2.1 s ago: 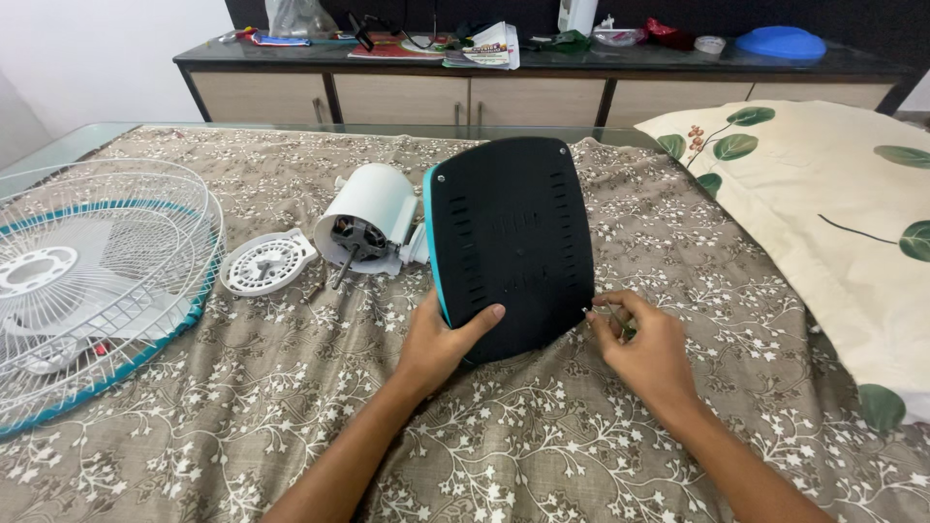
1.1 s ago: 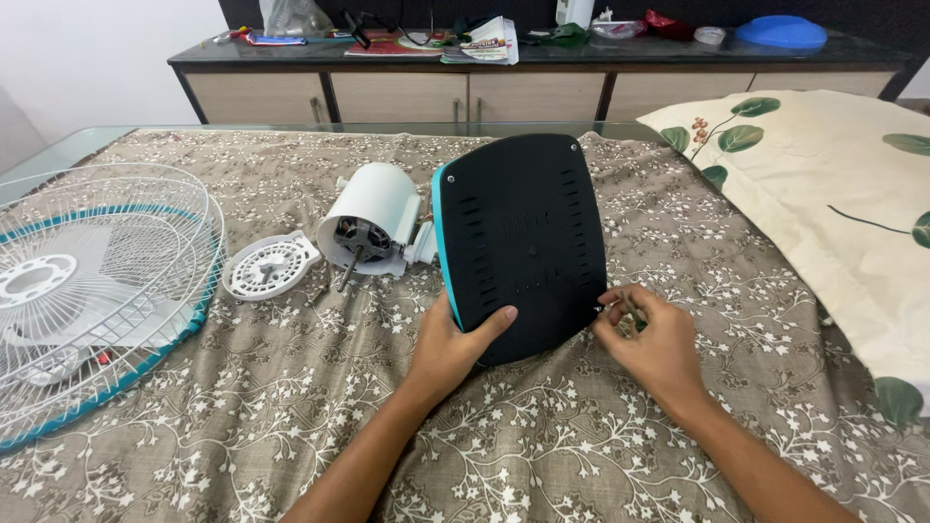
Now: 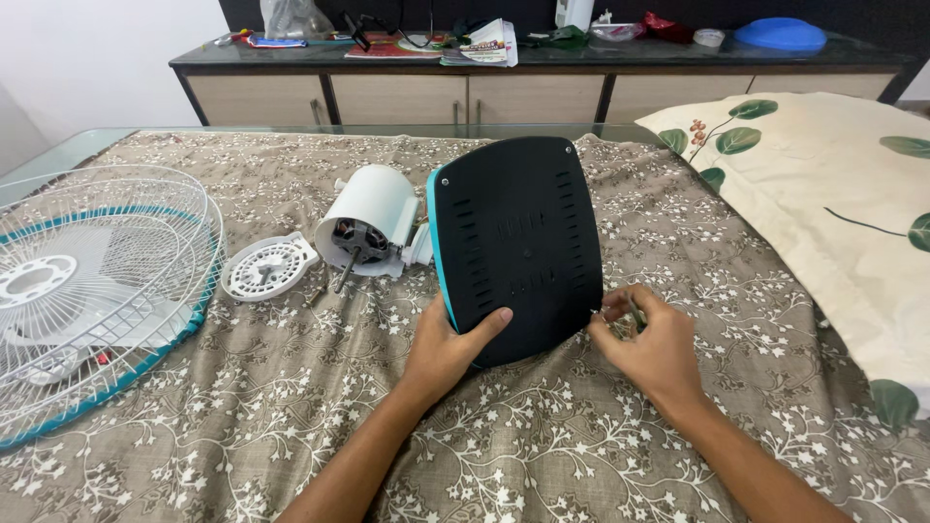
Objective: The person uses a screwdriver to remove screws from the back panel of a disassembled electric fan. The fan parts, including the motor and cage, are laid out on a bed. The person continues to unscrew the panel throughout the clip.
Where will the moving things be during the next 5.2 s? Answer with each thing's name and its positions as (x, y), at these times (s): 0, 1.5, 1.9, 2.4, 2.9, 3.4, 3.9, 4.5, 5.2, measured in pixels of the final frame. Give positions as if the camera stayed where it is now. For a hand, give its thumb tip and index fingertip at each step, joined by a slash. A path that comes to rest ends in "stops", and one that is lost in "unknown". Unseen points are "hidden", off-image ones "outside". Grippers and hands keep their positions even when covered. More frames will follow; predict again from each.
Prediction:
fan body with black and teal base and white motor: (517, 250) (518, 253) (517, 253) (515, 253) (513, 255) (531, 285) (518, 284) stops
green-handled screwdriver: (635, 314) (744, 280) (737, 282) (737, 284) (722, 281) (701, 281) (624, 222) (485, 221) (480, 236)
left hand: (507, 316)/(489, 290) (506, 316)/(490, 292) (506, 318)/(488, 298) (506, 318)/(489, 296) (502, 317)/(483, 296) (490, 316)/(485, 306) (455, 262)/(427, 229) (464, 218)/(442, 178) (463, 225)/(443, 176)
right hand: (601, 325)/(607, 310) (707, 297)/(719, 290) (705, 299)/(713, 301) (723, 291)/(723, 287) (705, 278)/(716, 276) (699, 295)/(710, 280) (619, 234)/(620, 213) (474, 227)/(484, 212) (464, 237)/(473, 221)

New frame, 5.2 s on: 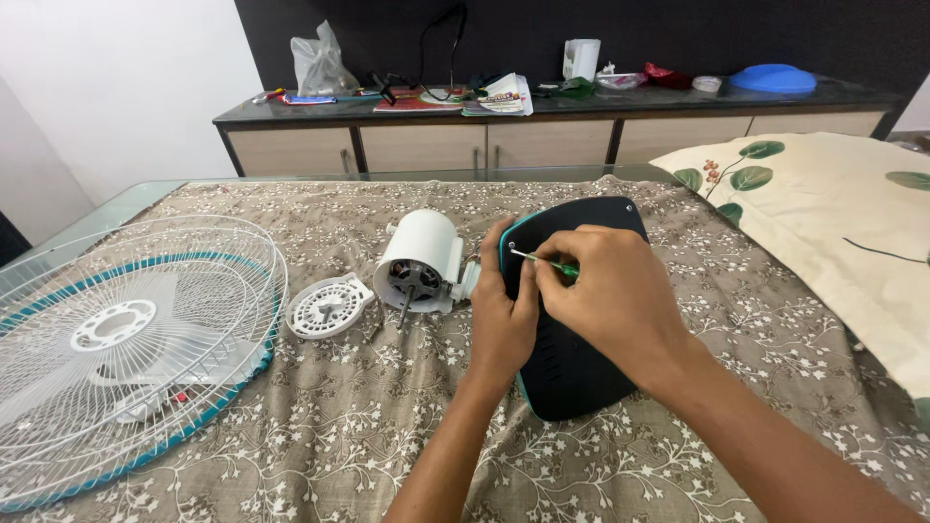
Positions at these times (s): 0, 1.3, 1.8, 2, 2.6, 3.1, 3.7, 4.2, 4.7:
green-handled screwdriver: (551, 264) (546, 255) (536, 244) (533, 242) (551, 250) (552, 240) (519, 242) (548, 233) (545, 241)
right hand: (538, 266)/(542, 252) (535, 257)/(538, 246) (543, 251)/(531, 238) (553, 251)/(530, 234) (553, 263)/(529, 241) (547, 246)/(544, 238) (547, 258)/(527, 246) (537, 234)/(575, 231) (531, 253)/(545, 238)

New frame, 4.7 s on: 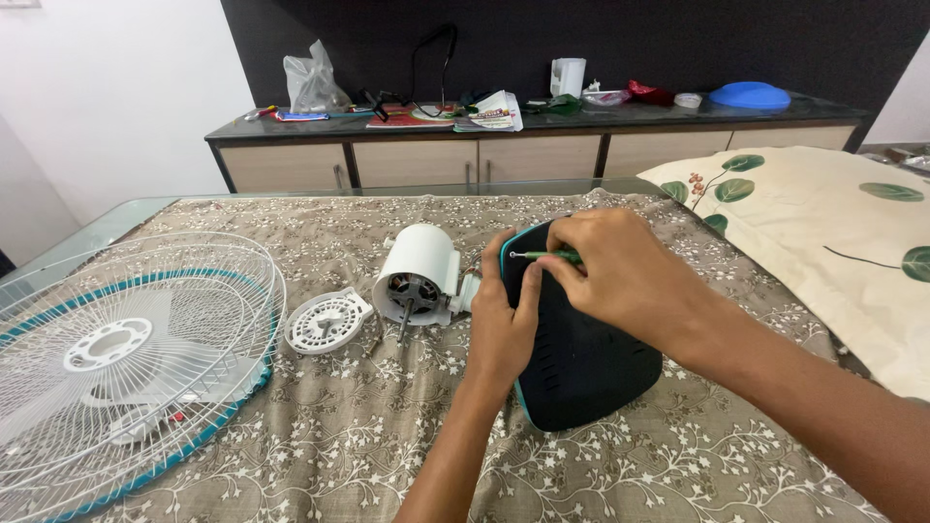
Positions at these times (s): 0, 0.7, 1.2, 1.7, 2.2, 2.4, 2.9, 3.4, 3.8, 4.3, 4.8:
right hand: (539, 268)/(552, 253) (546, 253)/(567, 246) (546, 262)/(557, 252) (558, 270)/(559, 257) (551, 260)/(561, 252) (543, 263)/(556, 251) (561, 270)/(550, 256) (560, 252)/(572, 251) (551, 268)/(564, 252) (567, 265)/(558, 252) (545, 258)/(568, 261)

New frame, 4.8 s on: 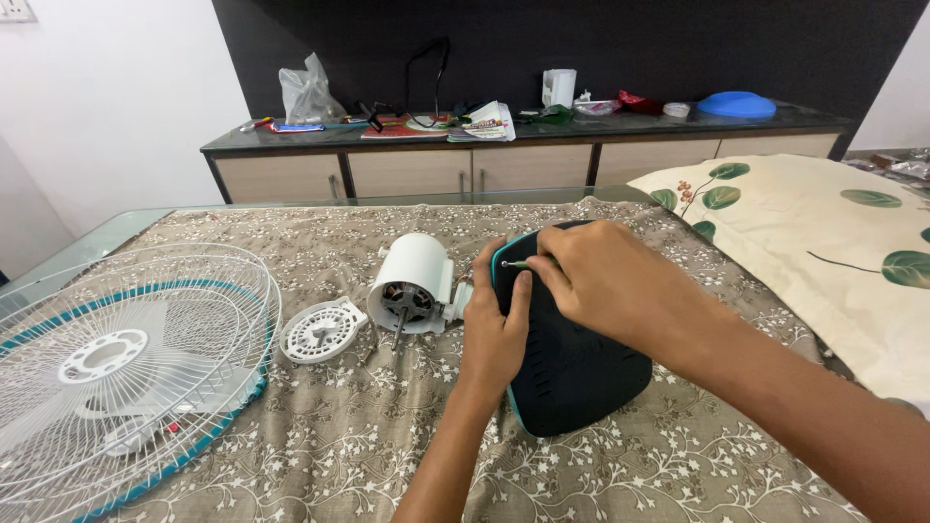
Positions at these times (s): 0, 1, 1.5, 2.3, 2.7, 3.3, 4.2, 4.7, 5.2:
left hand: (525, 271)/(501, 238) (525, 270)/(501, 236) (525, 270)/(502, 234) (525, 271)/(501, 234) (526, 271)/(500, 235) (507, 271)/(492, 243) (506, 269)/(496, 257) stops
right hand: (530, 264)/(552, 267) (529, 253)/(554, 257) (539, 270)/(534, 261) (537, 256)/(560, 267) (535, 271)/(546, 262) (531, 260)/(558, 262) (538, 283)/(533, 268) (527, 277)/(558, 277) (542, 281)/(534, 279)

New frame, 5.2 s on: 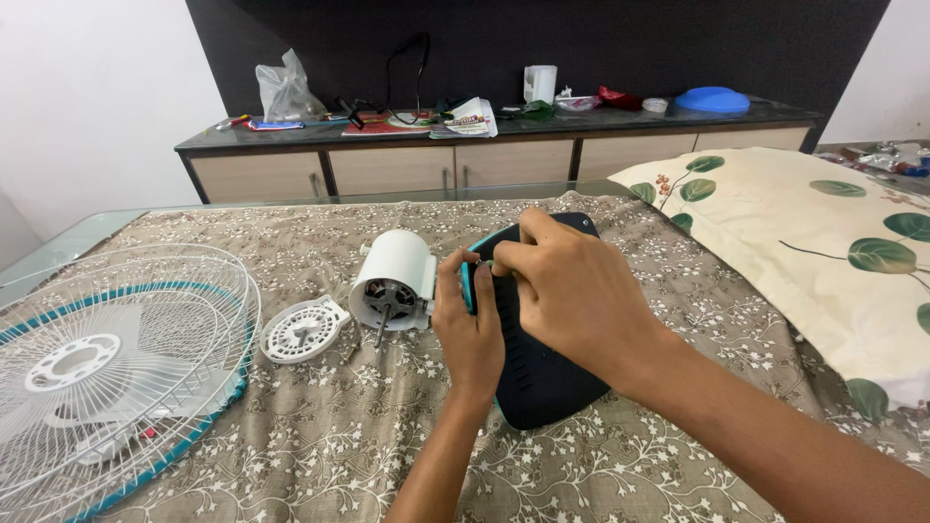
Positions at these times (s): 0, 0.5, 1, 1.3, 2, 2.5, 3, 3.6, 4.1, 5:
green-handled screwdriver: (491, 263) (500, 265) (498, 266) (483, 263) (485, 263) (506, 264) (506, 264) (513, 264) (499, 269) (474, 273)
left hand: (483, 266)/(473, 254) (483, 266)/(474, 254) (483, 266)/(473, 256) (481, 265)/(471, 252) (481, 264)/(471, 252) (481, 263)/(469, 250) (481, 265)/(470, 254) (480, 263)/(468, 252) (479, 267)/(461, 242) (491, 278)/(446, 240)
right hand: (520, 276)/(512, 274) (512, 266)/(546, 282) (510, 282)/(518, 274) (518, 292)/(497, 272) (525, 276)/(500, 267) (516, 271)/(525, 245) (510, 270)/(506, 263) (542, 275)/(533, 272) (480, 275)/(494, 257) (476, 283)/(476, 260)

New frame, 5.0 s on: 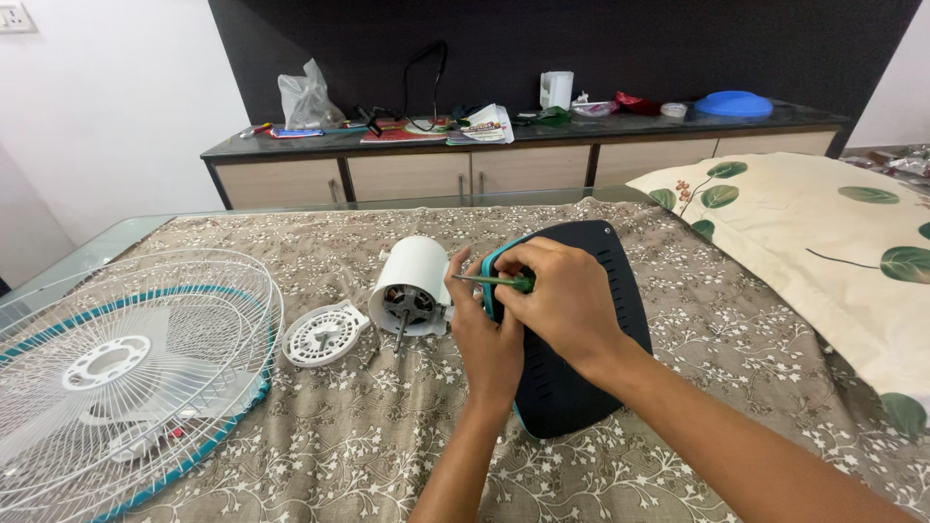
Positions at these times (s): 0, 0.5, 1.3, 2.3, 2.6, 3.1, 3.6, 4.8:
green-handled screwdriver: (498, 280) (592, 304) (752, 324) (738, 329) (709, 325) (683, 290) (658, 258) (663, 257)
left hand: (514, 285)/(470, 248) (516, 274)/(469, 248) (512, 281)/(468, 254) (520, 280)/(514, 244) (605, 246)/(592, 217) (614, 249)/(598, 216) stops
right hand: (500, 290)/(500, 267) (576, 297)/(581, 281) (730, 332)/(743, 330) (723, 328)/(743, 326) (704, 328)/(713, 321) (681, 302)/(680, 289) (656, 262)/(655, 255) (656, 259)/(656, 249)

